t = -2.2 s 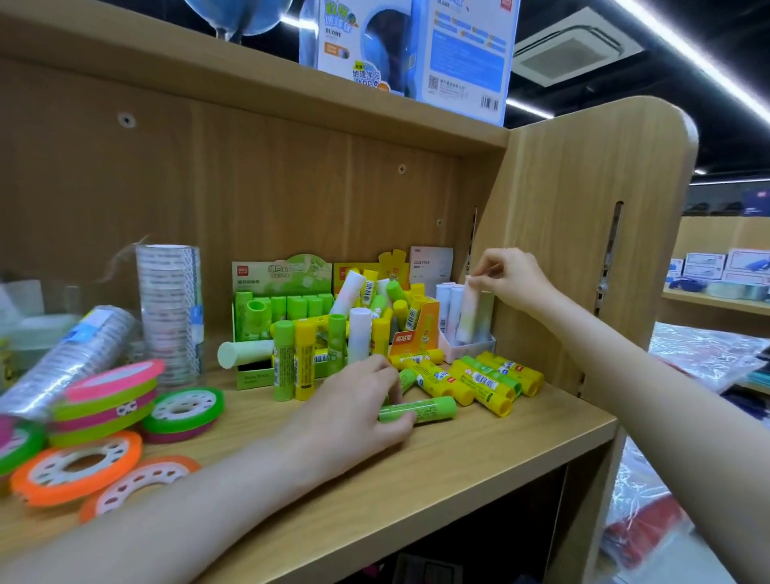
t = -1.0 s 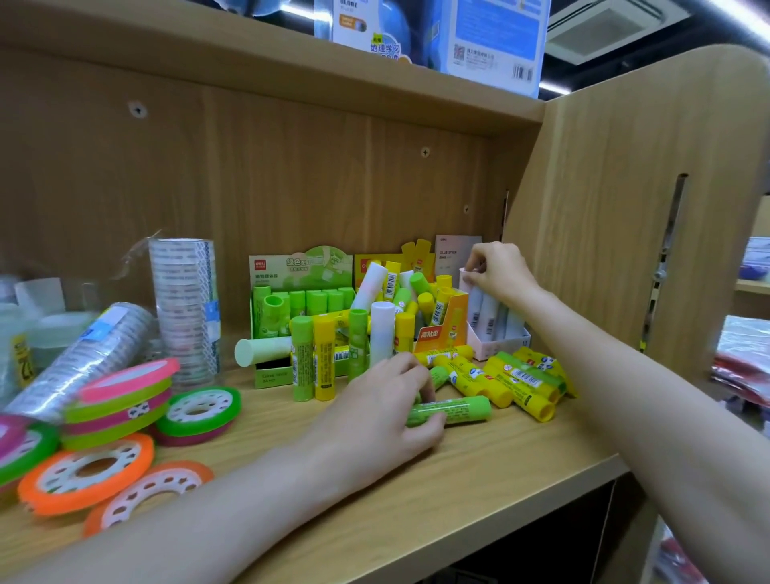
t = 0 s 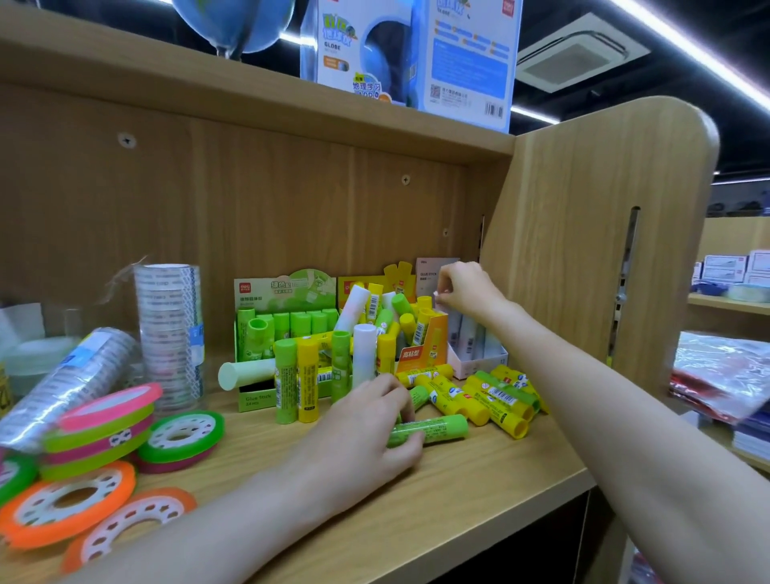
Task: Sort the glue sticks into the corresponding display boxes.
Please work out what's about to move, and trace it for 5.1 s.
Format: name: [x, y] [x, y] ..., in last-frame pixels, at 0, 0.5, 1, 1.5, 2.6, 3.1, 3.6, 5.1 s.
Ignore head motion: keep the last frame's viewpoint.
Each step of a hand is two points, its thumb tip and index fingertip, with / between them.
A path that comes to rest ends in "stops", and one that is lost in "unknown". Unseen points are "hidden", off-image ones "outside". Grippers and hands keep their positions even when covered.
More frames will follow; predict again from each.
white glue stick: [365, 354] [365, 354] [365, 354] [365, 354] [470, 334] [463, 330] stops
left hand: [433, 424]/[420, 415] [434, 422]/[422, 414] [434, 422]/[422, 413] [415, 432]/[401, 415] [428, 427]/[418, 406] [428, 427]/[420, 406] [419, 429]/[409, 408] [420, 429]/[419, 403]
right hand: [435, 295]/[441, 294] [440, 295]/[445, 297] [447, 293]/[443, 299] [394, 317]/[386, 309] [473, 335]/[471, 328] [478, 311]/[486, 294] [513, 301]/[482, 293] [472, 306]/[479, 308]

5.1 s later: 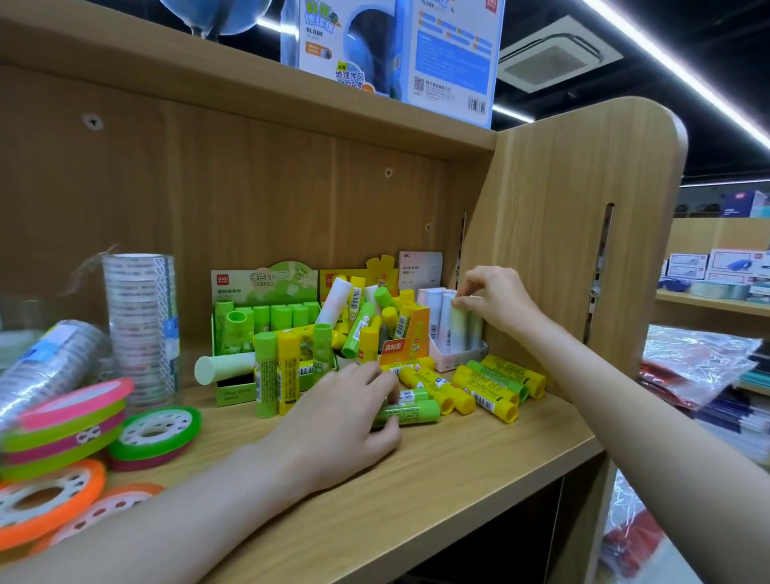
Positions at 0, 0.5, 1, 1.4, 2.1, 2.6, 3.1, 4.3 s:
white glue stick: [333, 303] [333, 303] [327, 300] [416, 247] [437, 266] [424, 295] stops
left hand: [402, 420]/[401, 395] [403, 419]/[401, 395] [395, 415]/[395, 388] [405, 404]/[398, 382] [405, 403]/[400, 383] [397, 415]/[397, 388] [406, 408]/[396, 389] [406, 402]/[403, 381]
right hand: [453, 299]/[460, 301] [465, 276]/[452, 277] [343, 293]/[324, 276] [431, 228]/[427, 223] [437, 265]/[443, 250] [418, 300]/[425, 286] [442, 282]/[419, 287] [418, 296]/[417, 291]

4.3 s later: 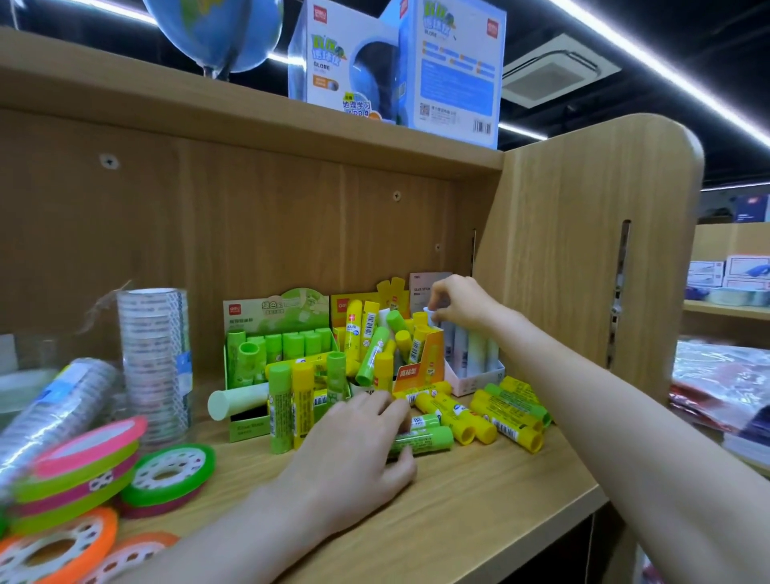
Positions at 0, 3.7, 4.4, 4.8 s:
white glue stick: [433, 318] [452, 337] [446, 339] [442, 333]
left hand: [425, 434]/[421, 410] [509, 389]/[477, 354] [494, 391]/[472, 359] [494, 395]/[467, 387]
right hand: [430, 318]/[429, 313] [434, 317]/[442, 314] [434, 311]/[435, 314] [460, 303]/[445, 305]

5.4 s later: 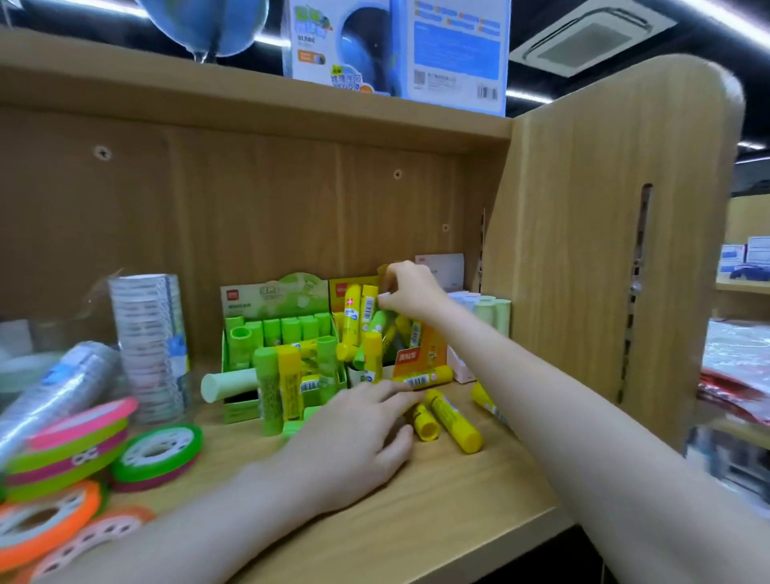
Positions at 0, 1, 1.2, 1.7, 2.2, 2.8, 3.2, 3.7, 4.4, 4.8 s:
white glue stick: hidden [486, 320] [494, 308] [478, 296] [479, 295] [457, 326] stops
right hand: [379, 299]/[383, 290] [483, 313]/[477, 305] [498, 284]/[505, 307] [474, 283]/[482, 286] [467, 293]/[477, 283] [445, 302]/[457, 299] [455, 292]/[455, 294] [456, 293]/[461, 293] [444, 303]/[446, 293] [443, 305]/[453, 301]

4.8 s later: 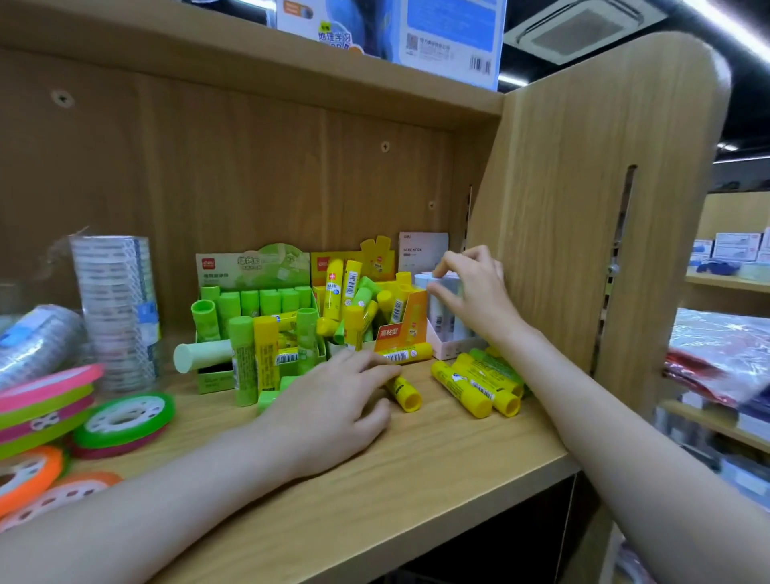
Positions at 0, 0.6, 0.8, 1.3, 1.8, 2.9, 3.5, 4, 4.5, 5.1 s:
white glue stick: [443, 305] [457, 296] [454, 301] [453, 307] [453, 310] [423, 311] [423, 311] hidden hidden hidden
pale green glue stick: [203, 354] [203, 354] [203, 354] [203, 354] [203, 354] [197, 356] [206, 355] [349, 231] [453, 299] [446, 307]
left hand: [403, 396]/[419, 353] [459, 361]/[437, 351] [459, 361]/[457, 332] [464, 365]/[458, 347] [434, 383]/[434, 363] [202, 464]/[235, 439] [226, 422]/[254, 388] [290, 417]/[312, 370] [368, 394]/[402, 359] [367, 391]/[403, 355]
right hand: [425, 282]/[435, 278] [441, 272]/[452, 265] [437, 277]/[446, 270] [434, 279]/[429, 277] [452, 281]/[421, 271] [191, 348]/[166, 325] [196, 356]/[184, 332] [359, 203]/[358, 196] [455, 275]/[460, 268] [440, 275]/[441, 278]

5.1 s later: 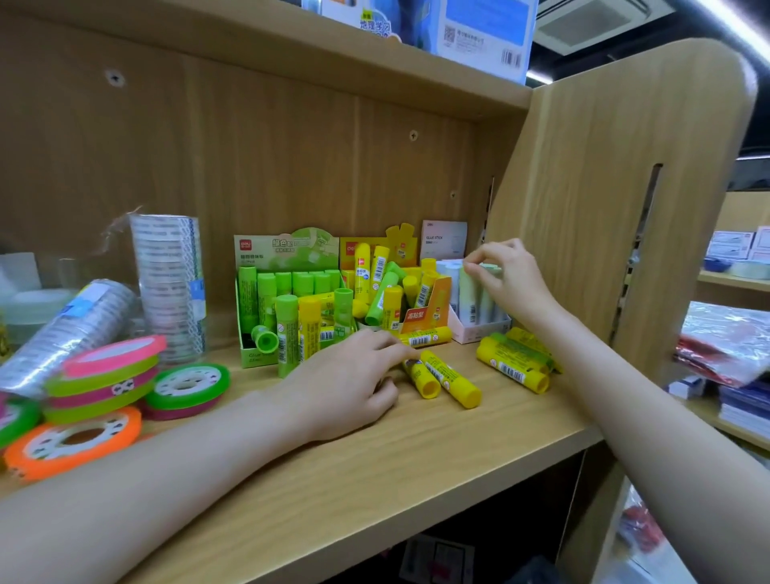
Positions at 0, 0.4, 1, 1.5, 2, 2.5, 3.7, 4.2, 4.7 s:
bunch of yellow glue sticks: [514, 364] [514, 364] [514, 364] [494, 364] [440, 354] [436, 361] stops
green glue stick: [383, 299] [383, 299] [383, 299] [383, 299] [383, 299] [383, 296] [342, 270] [295, 305] [295, 305]
yellow glue stick: hidden hidden hidden hidden hidden [324, 303] hidden hidden [406, 305]
left hand: [405, 368]/[437, 336] [404, 369]/[436, 337] [402, 369]/[432, 337] [400, 377]/[428, 343] [396, 372]/[412, 339] [394, 369]/[412, 341] [391, 369]/[402, 344] stops
right hand: [464, 263]/[464, 266] [465, 269]/[473, 271] [462, 269]/[467, 271] [484, 376]/[464, 357] [420, 372]/[414, 332] [394, 282]/[378, 263] [329, 267]/[315, 246] [319, 287]/[326, 283] [385, 316]/[379, 308]

